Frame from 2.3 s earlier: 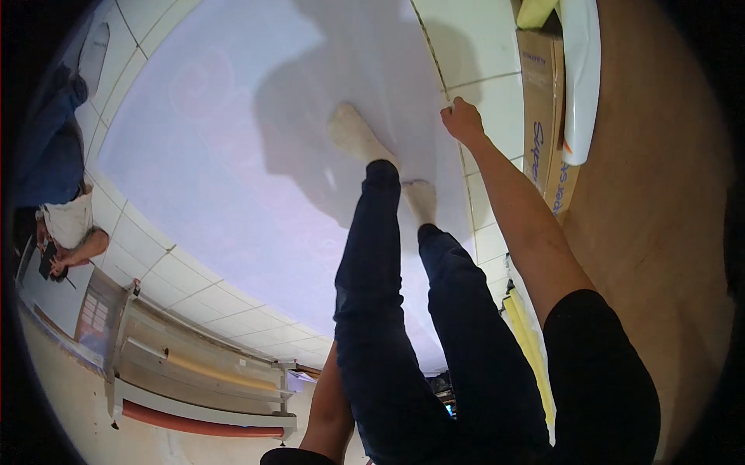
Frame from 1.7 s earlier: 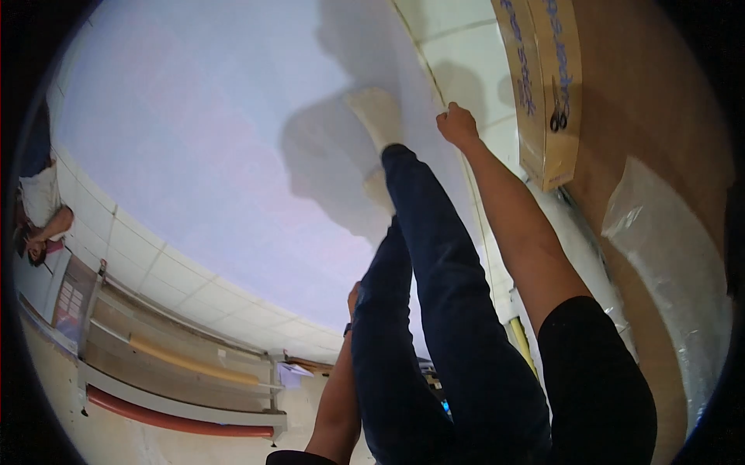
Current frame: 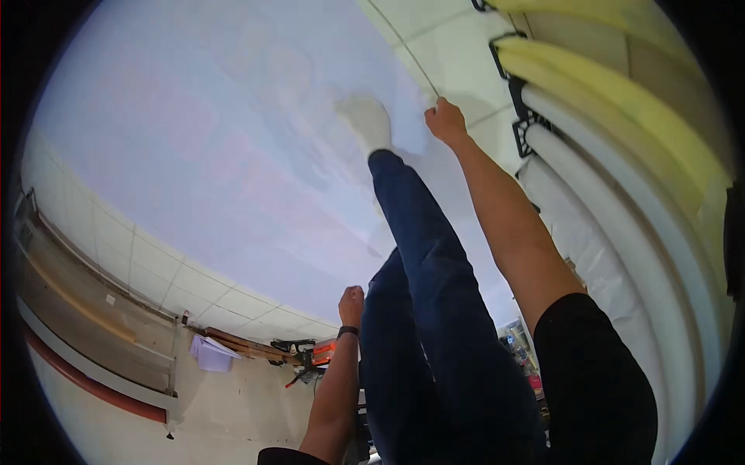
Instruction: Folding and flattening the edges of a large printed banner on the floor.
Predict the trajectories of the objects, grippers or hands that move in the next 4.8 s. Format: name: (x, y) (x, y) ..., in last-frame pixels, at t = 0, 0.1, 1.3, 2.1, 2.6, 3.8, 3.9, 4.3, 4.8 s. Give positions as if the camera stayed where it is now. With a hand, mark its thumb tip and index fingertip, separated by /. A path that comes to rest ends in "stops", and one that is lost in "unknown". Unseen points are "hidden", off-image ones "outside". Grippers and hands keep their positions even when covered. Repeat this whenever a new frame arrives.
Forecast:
small white glue bottle: (432, 105) (433, 117) (495, 254) (497, 262) (505, 287) (506, 306) (505, 304) (506, 288) (509, 297)
left hand: (360, 287)/(357, 287) (365, 292)/(362, 291) (460, 294)/(453, 289) (465, 345)/(461, 344) (467, 350)/(462, 348) (457, 319)/(449, 319) (457, 314)/(447, 317) stops
right hand: (433, 115)/(440, 114) (432, 122)/(439, 121) (502, 255)/(504, 254) (495, 262)/(498, 257) (504, 288)/(506, 286) (505, 304)/(507, 302) (504, 303)/(505, 301) (505, 287)/(508, 284) (509, 296)/(510, 295)

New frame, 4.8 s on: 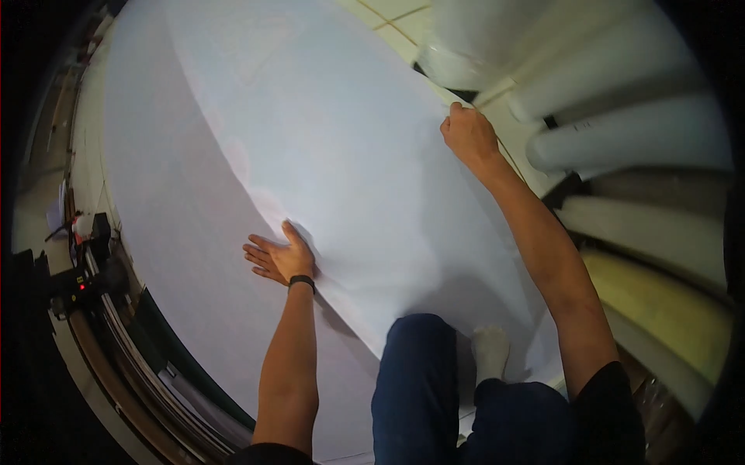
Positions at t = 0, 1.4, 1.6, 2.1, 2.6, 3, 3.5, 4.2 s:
large white printed banner: (279, 186) (279, 186) (279, 186) (279, 186) (279, 186) (279, 186) (496, 320) (480, 308)
small white glue bottle: (448, 113) (565, 352) (565, 367) (564, 374) (570, 371) (574, 363) (579, 367) (579, 367)
left hand: (287, 223)/(250, 238) (265, 204)/(231, 223) (267, 200)/(227, 220) (371, 206)/(359, 199) (522, 373)/(538, 366) (530, 383)/(550, 366) (535, 381)/(554, 361) (534, 378)/(544, 363)
right hand: (452, 121)/(460, 120) (557, 354)/(560, 354) (560, 365)/(563, 365) (557, 373)/(559, 374) (560, 369)/(565, 368) (567, 359)/(566, 362) (559, 364)/(567, 355) (561, 368)/(563, 366)

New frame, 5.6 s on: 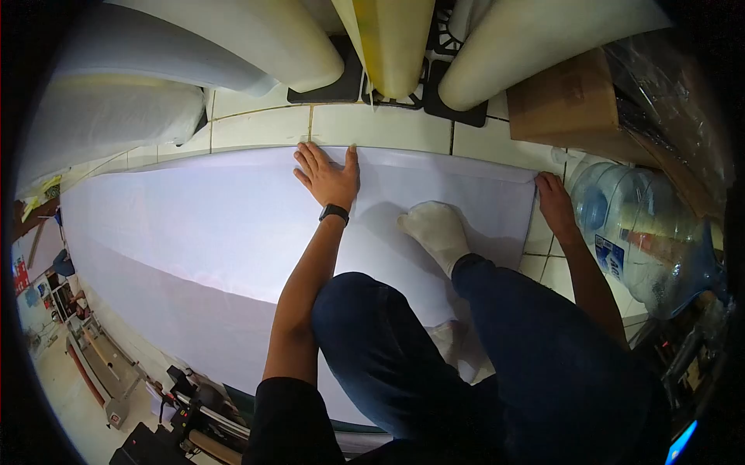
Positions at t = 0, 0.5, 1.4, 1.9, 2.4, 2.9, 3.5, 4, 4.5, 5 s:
large white printed banner: (209, 256) (207, 258) (212, 257) (208, 259) (214, 259) (214, 259) (214, 259) (199, 275) (202, 287) (175, 263)
small white glue bottle: (559, 155) (559, 155) (559, 155) (559, 155) (559, 155) (557, 156) (522, 178) (478, 160) (349, 148) (202, 151)
left hand: (352, 149)/(306, 143) (369, 148)/(307, 143) unknown
right hand: (544, 192)/(537, 179) (499, 193)/(505, 167) (481, 196)/(496, 160) (508, 197)/(521, 164) (529, 184)/(537, 156) (550, 163)/(563, 161) (511, 176)/(518, 169) (474, 166)/(470, 152) (356, 150)/(346, 145) (210, 154)/(204, 149)

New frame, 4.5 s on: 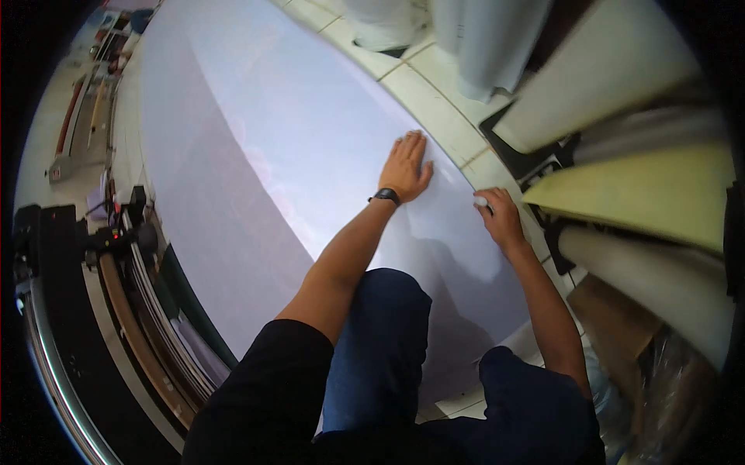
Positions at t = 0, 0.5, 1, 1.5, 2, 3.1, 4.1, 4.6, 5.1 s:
large white printed banner: (274, 174) (262, 126) (229, 85) (217, 39) (222, 30) (203, 31) (199, 26) (193, 26) (191, 7)
small white glue bottle: (481, 201) (371, 71) (368, 83) (385, 94) (355, 68) (299, 28) outside stops
left hand: (427, 162)/(421, 136) (432, 174)/(427, 150) (313, 35)/(308, 24) (310, 34)/(308, 24) (310, 35)/(304, 26) (266, 7)/(261, 2) (265, 11)/(262, 7) outside outside
right hand: (479, 205)/(477, 194) (370, 78)/(370, 69) (374, 94)/(368, 78) (397, 112)/(383, 89) (367, 86)/(356, 65) (311, 36)/(303, 28) (259, 1)/outside (262, 5)/(256, 3) (265, 3)/(259, 3)

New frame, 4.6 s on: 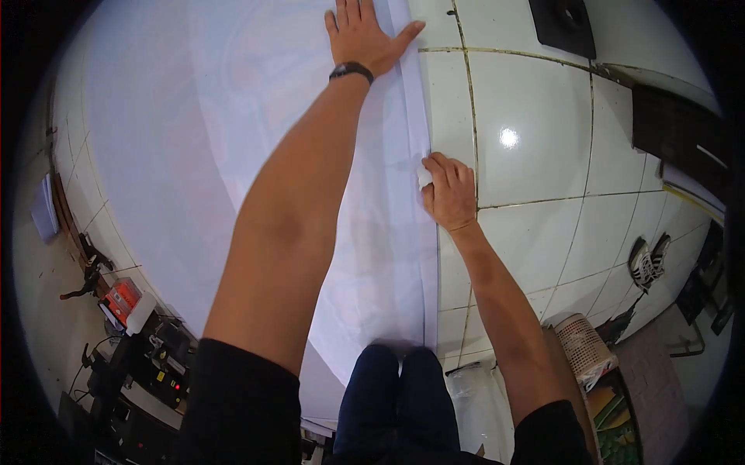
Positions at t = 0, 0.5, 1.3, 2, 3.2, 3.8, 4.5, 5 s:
large white printed banner: (239, 169) (238, 119) (196, 7) outside hidden hidden hidden hidden
small white glue bottle: (425, 176) (430, 192) (393, 6) outside outside hidden hidden hidden
left hand: (416, 25)/outside (397, 31)/(390, 6) outside outside unknown
right hand: (430, 181)/(425, 160) (437, 194)/(428, 175) (399, 15)/outside outside outside unknown

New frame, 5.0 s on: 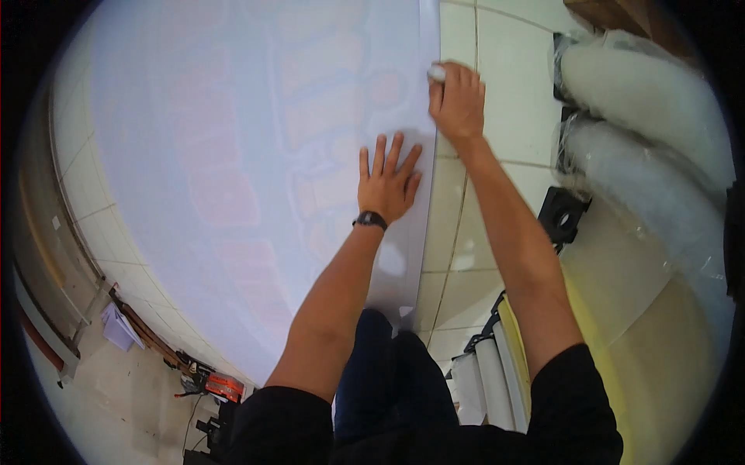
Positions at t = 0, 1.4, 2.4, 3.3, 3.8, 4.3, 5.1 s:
large white printed banner: (256, 174) outside hidden hidden hidden hidden hidden
small white glue bottle: (436, 73) outside hidden hidden hidden hidden hidden
left hand: (416, 174)/(419, 148) outside unknown
right hand: (438, 92)/(437, 76) outside unknown

